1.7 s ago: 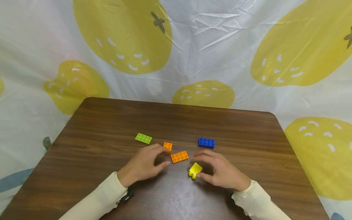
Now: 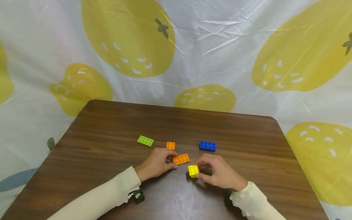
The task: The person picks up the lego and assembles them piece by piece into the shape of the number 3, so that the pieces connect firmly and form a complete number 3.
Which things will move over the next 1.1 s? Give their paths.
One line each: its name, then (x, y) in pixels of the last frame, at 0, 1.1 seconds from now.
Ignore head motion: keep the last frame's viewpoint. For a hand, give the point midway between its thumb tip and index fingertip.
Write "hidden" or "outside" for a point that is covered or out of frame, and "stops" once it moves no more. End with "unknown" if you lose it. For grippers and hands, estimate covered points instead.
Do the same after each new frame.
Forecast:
flat orange rectangular lego plate: (181, 159) (182, 168)

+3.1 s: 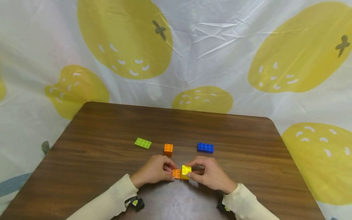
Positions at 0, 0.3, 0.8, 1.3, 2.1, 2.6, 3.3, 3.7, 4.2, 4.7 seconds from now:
right hand: (188, 168) (188, 169) (187, 170) (188, 170) (187, 169) (187, 167) (195, 154) (202, 146) (206, 143) (208, 145)

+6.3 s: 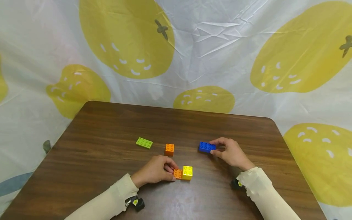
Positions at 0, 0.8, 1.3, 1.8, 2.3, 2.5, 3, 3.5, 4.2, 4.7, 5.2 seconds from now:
blue rectangular lego brick: (207, 147) (205, 147) (203, 148) (200, 150) (197, 153) (196, 154) (190, 159) (187, 163) (185, 165) (184, 166) (184, 168)
left hand: (179, 171) (179, 171) (179, 171) (179, 171) (179, 171) (179, 171) (178, 171) (178, 170) (178, 167) (177, 162) (179, 164)
right hand: (211, 146) (208, 146) (207, 148) (205, 150) (201, 152) (199, 154) (194, 157) (191, 162) (189, 164) stops

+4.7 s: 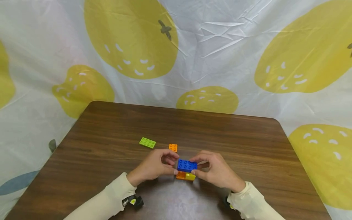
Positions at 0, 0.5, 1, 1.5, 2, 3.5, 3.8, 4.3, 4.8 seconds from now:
right hand: (192, 165) (192, 166) (192, 167) (192, 167) (192, 167) (191, 158) (188, 153) (184, 147) (181, 145)

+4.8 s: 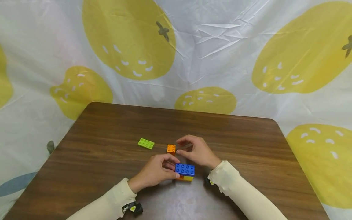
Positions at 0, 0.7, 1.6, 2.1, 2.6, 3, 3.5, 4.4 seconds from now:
orange square lego brick: (171, 149) (171, 149) (173, 147) (175, 146) (177, 145) (179, 145) (182, 147) (187, 153)
right hand: (179, 145) (175, 145) (175, 144) (178, 143) (179, 142) (181, 142) (184, 145) (188, 150)

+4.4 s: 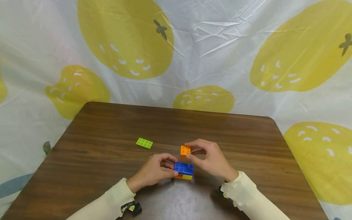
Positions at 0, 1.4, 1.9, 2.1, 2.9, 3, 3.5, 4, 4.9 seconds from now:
orange square lego brick: (185, 152) (191, 162) (190, 164) stops
right hand: (187, 149) (192, 158) (191, 161) (192, 161) (190, 163) (191, 163) (191, 164) (192, 156) (181, 143)

